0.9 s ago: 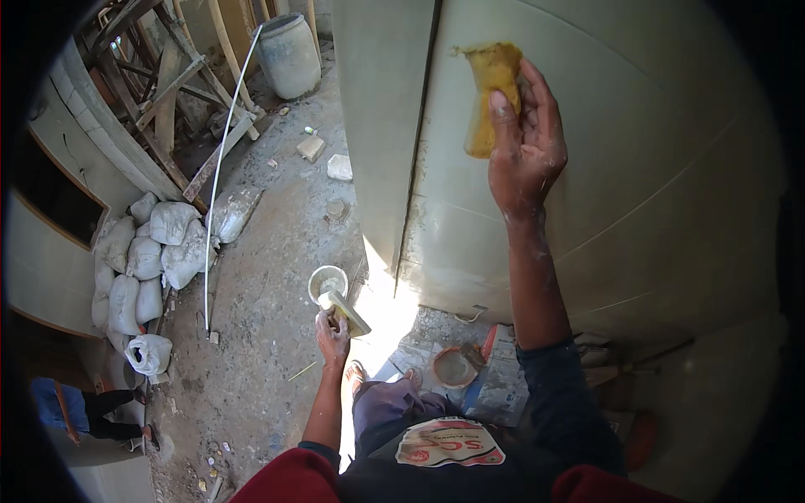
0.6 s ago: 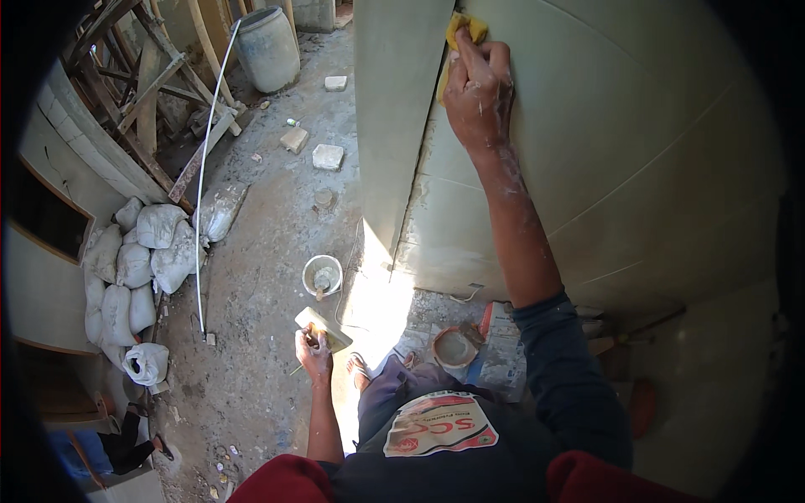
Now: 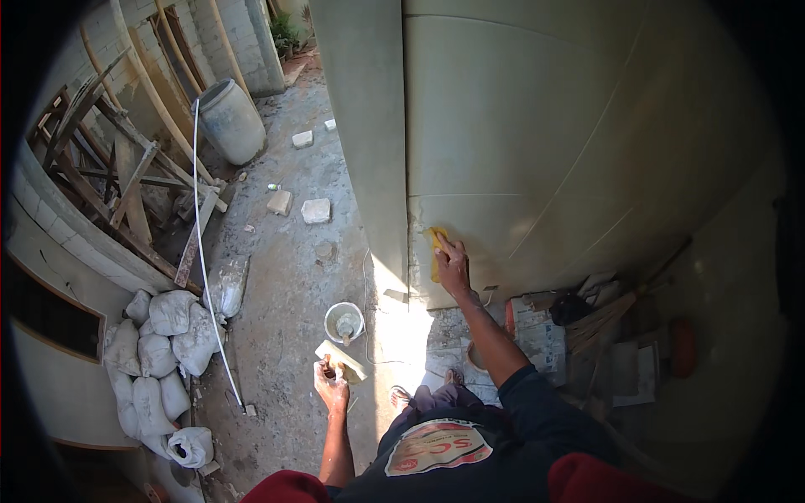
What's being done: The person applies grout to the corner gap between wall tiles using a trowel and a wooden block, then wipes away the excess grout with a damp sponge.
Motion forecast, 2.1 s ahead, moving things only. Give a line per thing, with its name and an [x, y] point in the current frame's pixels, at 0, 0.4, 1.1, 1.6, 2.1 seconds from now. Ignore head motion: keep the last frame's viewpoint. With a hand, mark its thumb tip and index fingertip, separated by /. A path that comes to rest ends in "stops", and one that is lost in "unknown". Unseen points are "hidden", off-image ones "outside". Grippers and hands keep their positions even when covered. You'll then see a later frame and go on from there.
yellow sponge: [438, 249] [436, 52] outside hidden [370, 150]
flat plastering trowel: [341, 361] [344, 351] [343, 358] [318, 344] hidden
left hand: [340, 360]/[330, 356] [343, 351]/[334, 344] [342, 360]/[332, 355] [328, 352]/[315, 347] [322, 344]/[311, 335]
right hand: [437, 247]/[440, 229] [441, 65]/[439, 34] outside unknown

